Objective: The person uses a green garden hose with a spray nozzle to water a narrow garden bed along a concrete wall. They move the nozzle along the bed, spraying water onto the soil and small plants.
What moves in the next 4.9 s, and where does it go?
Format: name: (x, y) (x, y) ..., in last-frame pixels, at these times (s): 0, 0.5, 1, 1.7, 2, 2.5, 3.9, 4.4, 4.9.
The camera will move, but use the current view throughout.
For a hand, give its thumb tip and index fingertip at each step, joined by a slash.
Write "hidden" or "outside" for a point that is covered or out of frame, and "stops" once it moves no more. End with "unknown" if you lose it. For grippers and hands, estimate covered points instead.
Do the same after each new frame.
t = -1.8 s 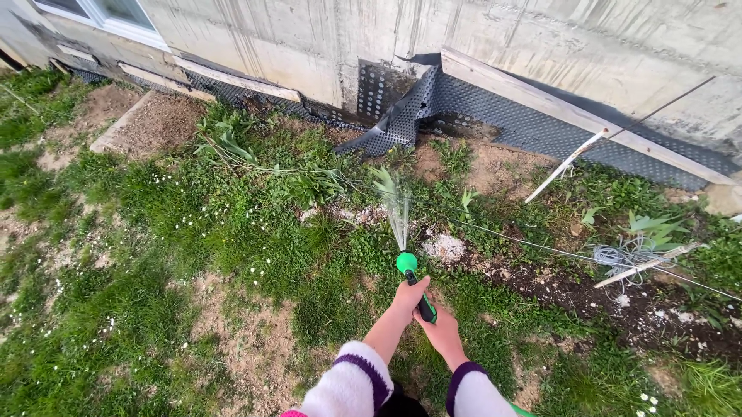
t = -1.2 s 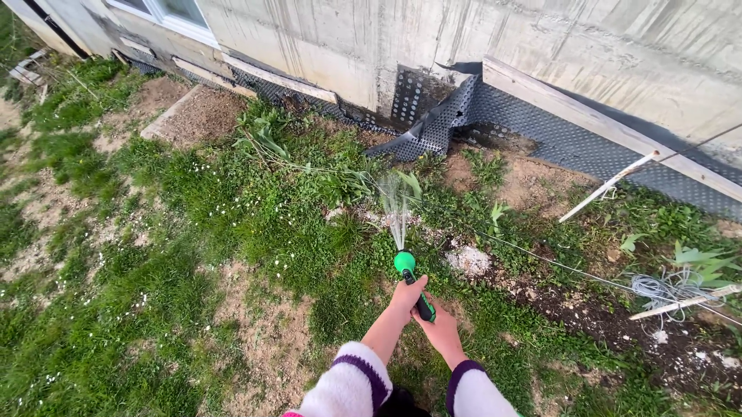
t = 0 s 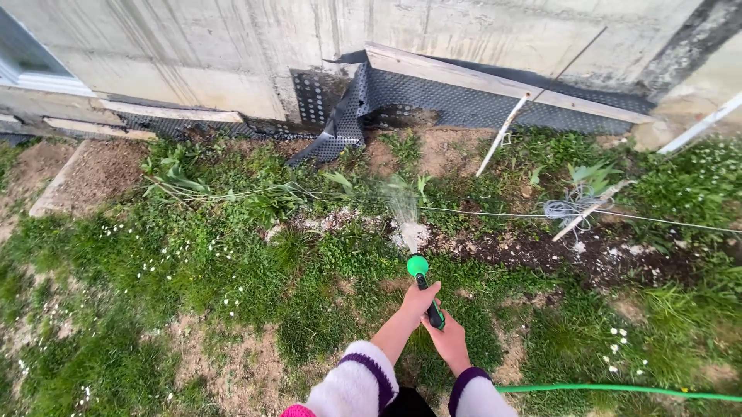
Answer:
green garden hose with green and black spray nozzle: (423, 284) (452, 283) (436, 276) (414, 268) (424, 268) (428, 272) (423, 278) (428, 280) (416, 274)
left hand: (439, 282)/(435, 292) (470, 286)/(464, 292) (455, 280)/(449, 286) (430, 271)/(426, 275) (440, 273)/(435, 277) (445, 277)/(440, 281) (441, 281)/(435, 287) (445, 284)/(440, 289) (433, 277)/(429, 283)
right hand: (422, 317)/(426, 318) (447, 318)/(449, 314) (433, 310)/(434, 308) (408, 299)/(413, 299) (417, 300)/(422, 304) (422, 305)/(427, 308) (418, 310)/(423, 314) (422, 312)/(426, 317) (413, 307)/(418, 311)

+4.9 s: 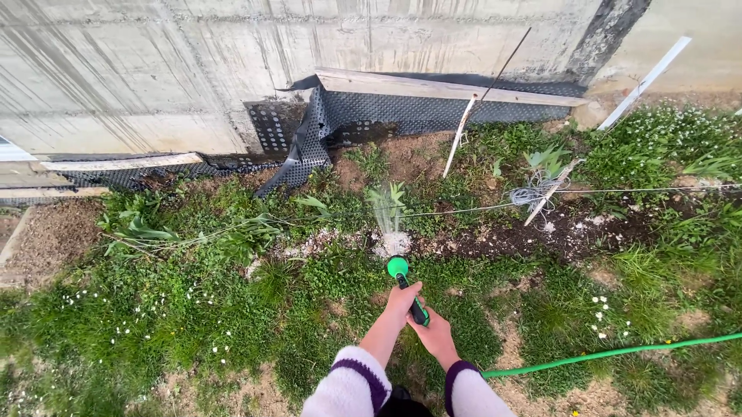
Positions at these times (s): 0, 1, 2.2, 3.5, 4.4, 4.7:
green garden hose with green and black spray nozzle: (403, 284) (407, 282) (402, 282) (421, 286) (401, 286) (401, 285)
left hand: (421, 283)/(418, 289) (424, 282)/(420, 289) (418, 282)/(416, 289) (437, 286)/(432, 292) (417, 284)/(416, 291) (417, 285)/(416, 291)
right hand: (407, 316)/(412, 320) (409, 315)/(415, 319) (405, 314)/(411, 316) (421, 318)/(426, 322) (404, 318)/(410, 317) (404, 318)/(410, 320)

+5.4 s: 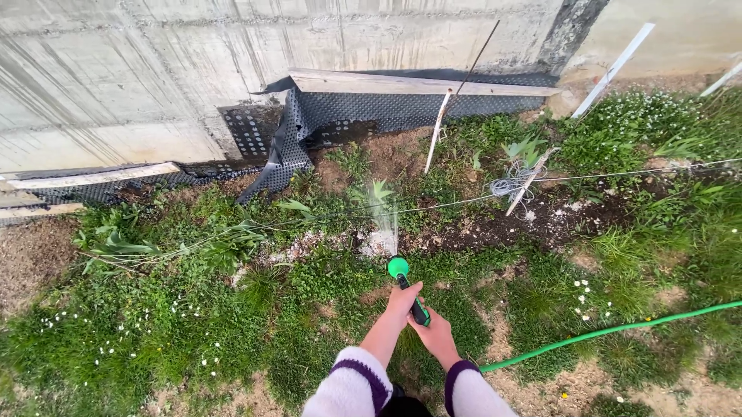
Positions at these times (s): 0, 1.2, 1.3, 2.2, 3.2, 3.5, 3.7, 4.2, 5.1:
green garden hose with green and black spray nozzle: (405, 284) (380, 286) (379, 287) (409, 288) (386, 285) (400, 282) (428, 274) (530, 244) (528, 175)
left hand: (422, 283)/(417, 288) (396, 283)/(394, 288) (396, 284)/(394, 288) (425, 287)/(420, 291) (403, 282)/(401, 287) (420, 277)/(414, 288) (451, 279)/(441, 283) (508, 283)/(515, 300) (528, 249)/(527, 254)
right hand: (407, 317)/(414, 322) (385, 318)/(392, 320) (385, 319)/(391, 321) (411, 320)/(416, 320) (391, 317)/(395, 315) (403, 312)/(412, 318) (428, 309)/(433, 308) (512, 266)/(515, 284) (513, 186)/(520, 203)

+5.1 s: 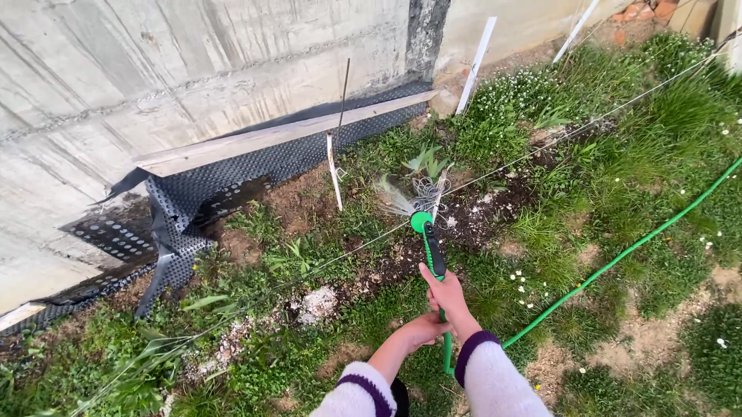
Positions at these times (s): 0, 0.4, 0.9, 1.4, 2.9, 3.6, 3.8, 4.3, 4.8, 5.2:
green garden hose with green and black spray nozzle: (430, 243) (416, 215) (409, 194) (435, 170) (445, 151) (470, 170) (464, 170) (446, 166) (450, 172) (461, 172)
left hand: (456, 325)/(457, 326) (434, 293)/(436, 297) (422, 267)/(423, 269) (442, 242)/(445, 248) (449, 219)/(450, 223) (476, 195)/(456, 201) (480, 197)/(456, 204) (459, 189)/(447, 199) (460, 194)/(449, 206) (471, 195)/(459, 205)
right hand: (419, 266)/(432, 282) (404, 235)/(413, 249) (395, 210)/(405, 224) (422, 184)/(429, 198) (433, 160)/(441, 176) (455, 185)/(454, 201) (454, 186)/(453, 202) (441, 181)/(440, 198) (444, 189)/(444, 205) (452, 189)/(452, 205)

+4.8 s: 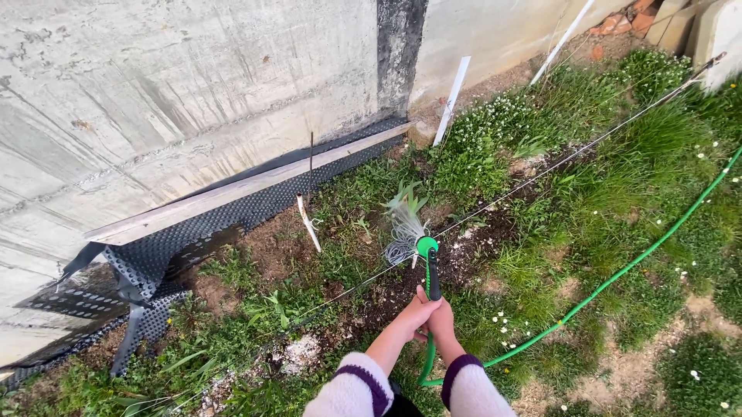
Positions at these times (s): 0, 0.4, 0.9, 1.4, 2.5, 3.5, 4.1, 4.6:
green garden hose with green and black spray nozzle: (430, 265) (442, 265) (433, 260) (424, 264) (429, 267) (398, 276) (407, 276) (400, 275)
left hand: (442, 298)/(431, 302) (454, 298)/(441, 299) (446, 294)/(436, 294) (439, 297)/(428, 299) (442, 302)/(430, 299) (417, 305)/(409, 309) stops
right hand: (424, 287)/(425, 302) (433, 287)/(434, 302) (426, 282)/(427, 297) (418, 286)/(421, 302) (420, 290)/(422, 305) (397, 295)/(402, 310) (405, 294)/(409, 309) (398, 293)/(403, 308)

